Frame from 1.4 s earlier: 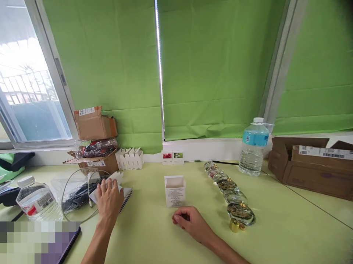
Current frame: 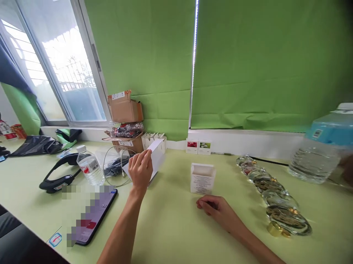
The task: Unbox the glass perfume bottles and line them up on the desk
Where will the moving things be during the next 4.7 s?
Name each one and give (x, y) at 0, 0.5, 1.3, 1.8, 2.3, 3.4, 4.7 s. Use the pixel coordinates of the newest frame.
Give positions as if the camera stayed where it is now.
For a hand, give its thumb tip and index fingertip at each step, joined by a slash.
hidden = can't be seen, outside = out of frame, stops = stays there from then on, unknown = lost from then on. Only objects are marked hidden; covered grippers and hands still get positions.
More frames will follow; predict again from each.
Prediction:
white perfume box with yellow picture: (202, 180) (202, 180) (202, 180) (202, 180) (202, 180) (219, 192) (217, 193)
white folded paper insert: (152, 158) (180, 193) (194, 195) (198, 201) (219, 166) (213, 169) (212, 173)
left hand: (149, 158)/(152, 152) (168, 176)/(170, 168) (188, 183)/(190, 189) (190, 190)/(193, 194) (202, 180)/(200, 171) (208, 186)/(203, 182) (207, 186)/(200, 174)
right hand: (199, 203)/(199, 210) (199, 209)/(190, 197) (208, 190)/(200, 197) (200, 203)/(196, 201) (223, 166)/(220, 165) (218, 174)/(221, 177) (227, 169)/(220, 160)

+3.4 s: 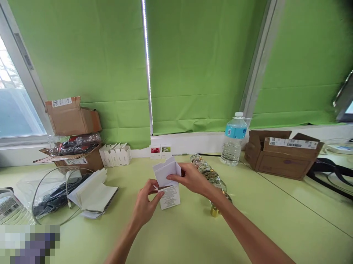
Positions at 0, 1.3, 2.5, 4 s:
white perfume box with yellow picture: (169, 196) (169, 196) (170, 194) (166, 181)
left hand: (163, 191)/(160, 188) (163, 191)/(157, 180) (164, 193)/(157, 179) (157, 186)/(153, 181)
right hand: (169, 177)/(173, 179) (174, 172)/(170, 164) (175, 182)/(174, 187) (227, 208)/(221, 203)

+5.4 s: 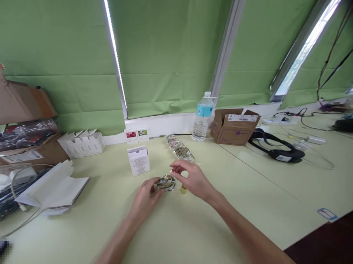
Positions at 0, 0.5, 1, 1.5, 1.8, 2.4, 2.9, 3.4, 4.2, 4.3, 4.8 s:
white perfume box with yellow picture: (139, 161) (139, 161) (139, 161) (139, 161) (139, 161) (139, 161) (139, 161) (139, 161) (141, 163) (140, 162) (143, 171)
round glass perfume bottle: (166, 184) (165, 185) (164, 185) (165, 185) (165, 184) (166, 184) (165, 185) (165, 184) (168, 187) (167, 185) (142, 156)
gold bottle cap: (184, 189) hidden hidden hidden hidden (181, 168) (167, 177) (167, 175) (169, 181) (171, 180) (151, 150)
small gold spray nozzle: (172, 171) (166, 176) (165, 177) (166, 177) (166, 177) (167, 176) hidden hidden hidden hidden hidden
left hand: (161, 191)/(162, 182) (160, 191)/(162, 181) (161, 191)/(162, 182) (162, 190)/(162, 182) (161, 190)/(162, 181) (161, 190)/(162, 181) (161, 191)/(163, 182) (162, 192)/(163, 181) (136, 161)/(138, 160) (136, 162)/(138, 162) (139, 169)/(142, 168)
right hand: (175, 173)/(171, 169) (169, 178)/(162, 179) (168, 178)/(164, 182) (168, 178)/(164, 182) (170, 175)/(165, 171) (181, 171)/(176, 166) (167, 181)/(163, 174) (173, 185)/(167, 167) (171, 188)/(171, 186) (171, 187)/(170, 184) (149, 159)/(150, 154)

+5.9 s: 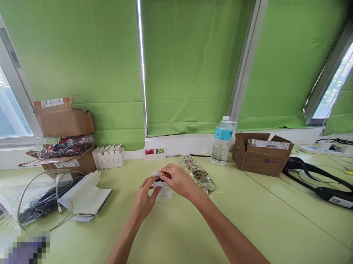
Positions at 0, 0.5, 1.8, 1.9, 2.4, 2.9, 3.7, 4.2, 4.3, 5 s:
left hand: (159, 187)/(161, 178) (159, 187)/(158, 175) (160, 185)/(161, 180) (160, 185)/(160, 177) (158, 179)/(153, 174) (159, 180)/(158, 176) (159, 182)/(161, 178) (159, 181)/(160, 178) (159, 181)/(161, 178) (156, 185)/(154, 175)
right hand: (162, 177)/(161, 178) (162, 175)/(162, 181) (173, 169)/(183, 181) (172, 174)/(182, 185) (170, 174)/(168, 168) (167, 175)/(166, 181) (170, 180)/(164, 178) (170, 178)/(164, 178) (170, 178)/(165, 177) (162, 205)/(159, 189)

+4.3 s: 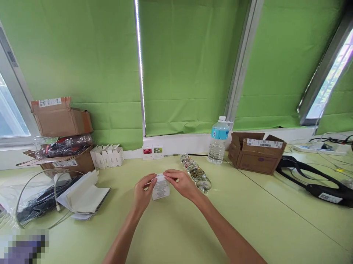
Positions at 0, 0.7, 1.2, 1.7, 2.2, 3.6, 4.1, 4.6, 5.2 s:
white perfume box with yellow picture: (161, 188) (158, 187) (156, 186) (158, 183) (149, 167) (149, 155) stops
white perfume box: (119, 155) (119, 155) (119, 155) (119, 155) (119, 155) (114, 155) (137, 159) (159, 175) (162, 178)
left hand: (156, 179)/(158, 176) (154, 183)/(151, 174) (152, 194)/(154, 182) (153, 190)/(153, 180) (140, 179)/(143, 182) (134, 176)/(138, 179) (135, 177)/(135, 175) (150, 188)/(150, 178) (157, 186)/(157, 180)
right hand: (167, 177)/(162, 176) (159, 203)/(157, 187) (158, 199)/(157, 194) (162, 190)/(162, 179) (152, 172)/(154, 166) (110, 162)/(112, 158) (138, 167)/(134, 166) (146, 189)/(146, 178) (151, 224)/(160, 237)

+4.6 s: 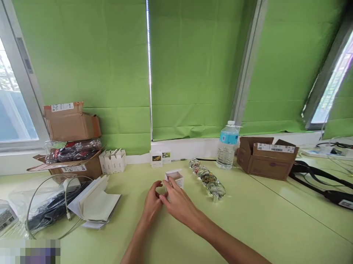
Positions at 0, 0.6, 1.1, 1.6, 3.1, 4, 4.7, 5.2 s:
white perfume box: (175, 181) (176, 184) (176, 183) (176, 183) (176, 183) (176, 183) (179, 185) (196, 201)
cream-white folded paper insert: (100, 204) (100, 204) (100, 204) (103, 200) (158, 209) (173, 211) (195, 181) (192, 186)
left hand: (165, 194)/(164, 184) (172, 193)/(171, 186) (159, 181)/(157, 176) (96, 192)/(95, 188) (147, 202)/(146, 189) (172, 217)/(169, 202) (180, 184)/(177, 174) (195, 199)/(192, 187)
right hand: (162, 195)/(161, 184) (172, 233)/(182, 247) (174, 224)/(180, 242) (172, 225)/(178, 241) (179, 213)/(167, 214) (185, 212)/(180, 209) (211, 180)/(204, 179) (207, 185)/(203, 182)

